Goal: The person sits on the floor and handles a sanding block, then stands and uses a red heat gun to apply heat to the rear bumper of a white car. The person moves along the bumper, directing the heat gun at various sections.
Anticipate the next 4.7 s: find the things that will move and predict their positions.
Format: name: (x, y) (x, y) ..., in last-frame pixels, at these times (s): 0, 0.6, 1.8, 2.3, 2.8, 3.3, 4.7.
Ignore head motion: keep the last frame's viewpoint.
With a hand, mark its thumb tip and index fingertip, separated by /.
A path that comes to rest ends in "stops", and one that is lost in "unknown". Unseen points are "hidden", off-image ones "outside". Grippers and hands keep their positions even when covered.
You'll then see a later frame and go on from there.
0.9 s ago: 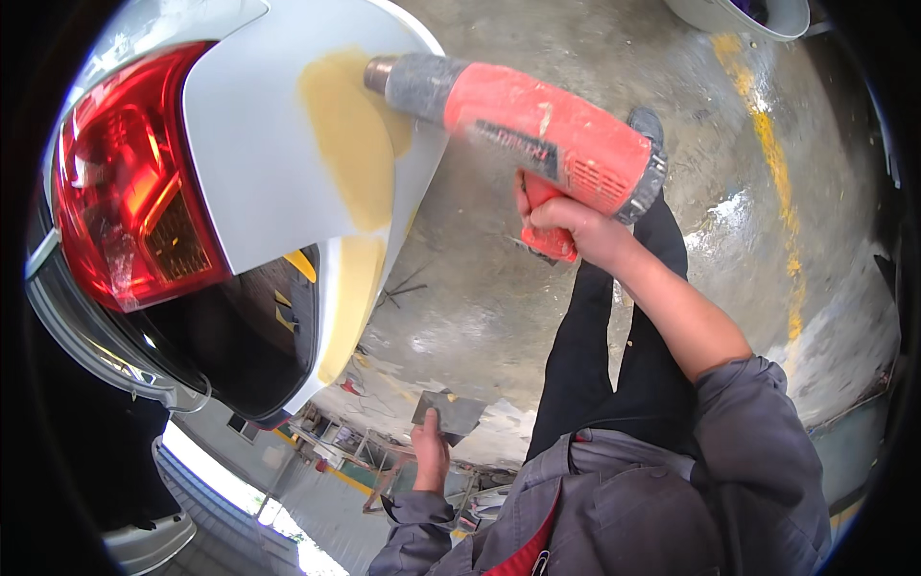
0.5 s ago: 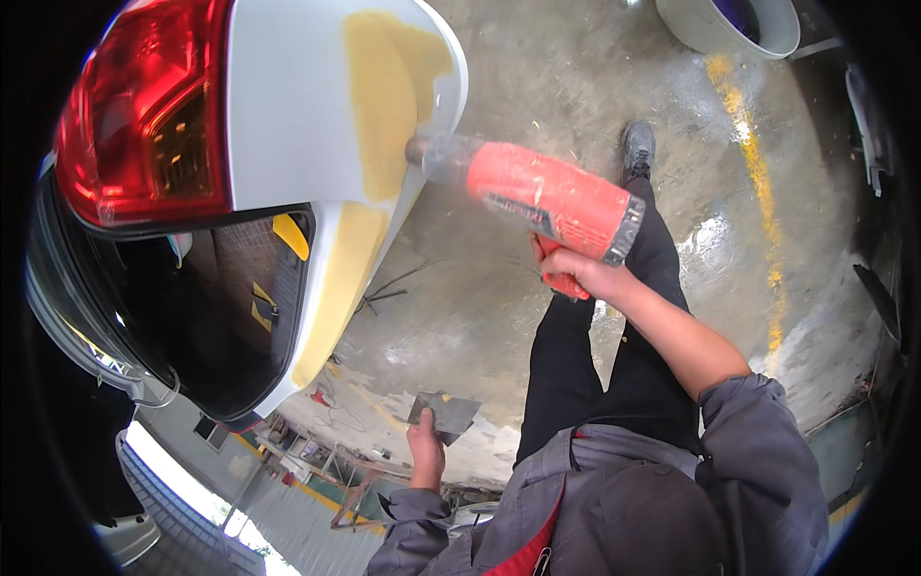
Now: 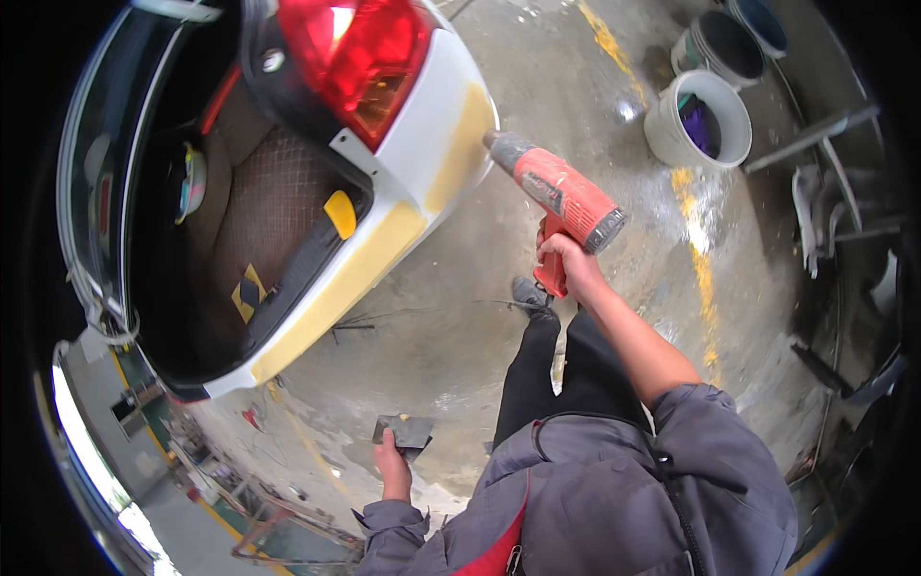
red heat gun: (564, 199) (527, 214) (315, 355) (268, 383) (267, 389) (272, 428) (277, 428)
dark metal putty scrapers: (404, 433) (461, 502) (452, 527) (385, 528) (360, 513) (320, 513) (310, 517)
left hand: (386, 429)/(395, 425) (443, 510)/(450, 499) (443, 534)/(447, 526) (380, 536)/(385, 528) (352, 517)/(358, 512) (316, 518)/(319, 513) (309, 517)/(311, 518)
right hand: (548, 248)/(545, 233) (531, 258)/(528, 245) (343, 359)/(349, 356) (290, 387)/(293, 387) (290, 396)/(292, 392) (288, 432)/(288, 427) (268, 439)/(270, 437)

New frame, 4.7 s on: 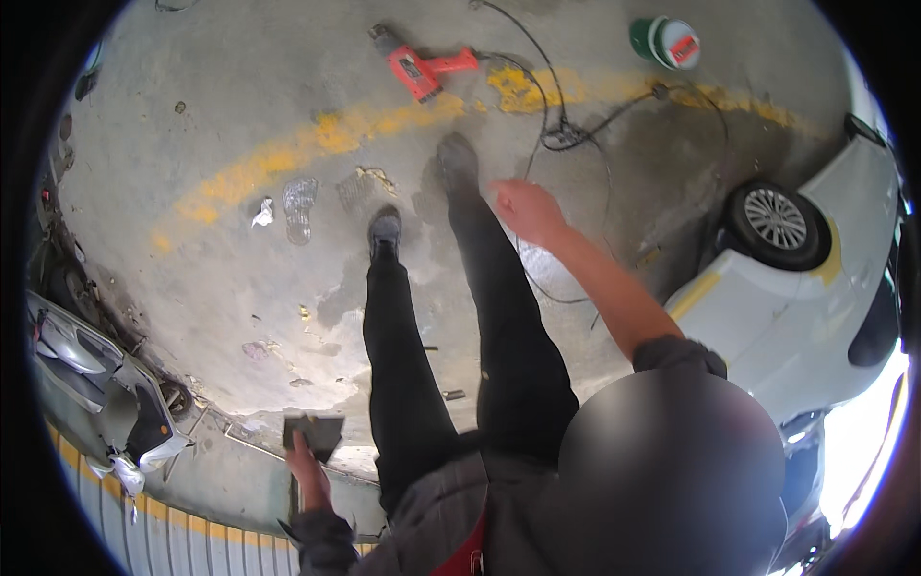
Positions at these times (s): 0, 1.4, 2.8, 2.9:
dark metal putty scrapers: (312, 436) (269, 391) stops
left hand: (291, 429)/(310, 438) (252, 386)/(261, 380) stops
right hand: (498, 204)/(492, 191) (482, 406)/(472, 403) (488, 387)/(486, 379) (487, 392)/(485, 381)

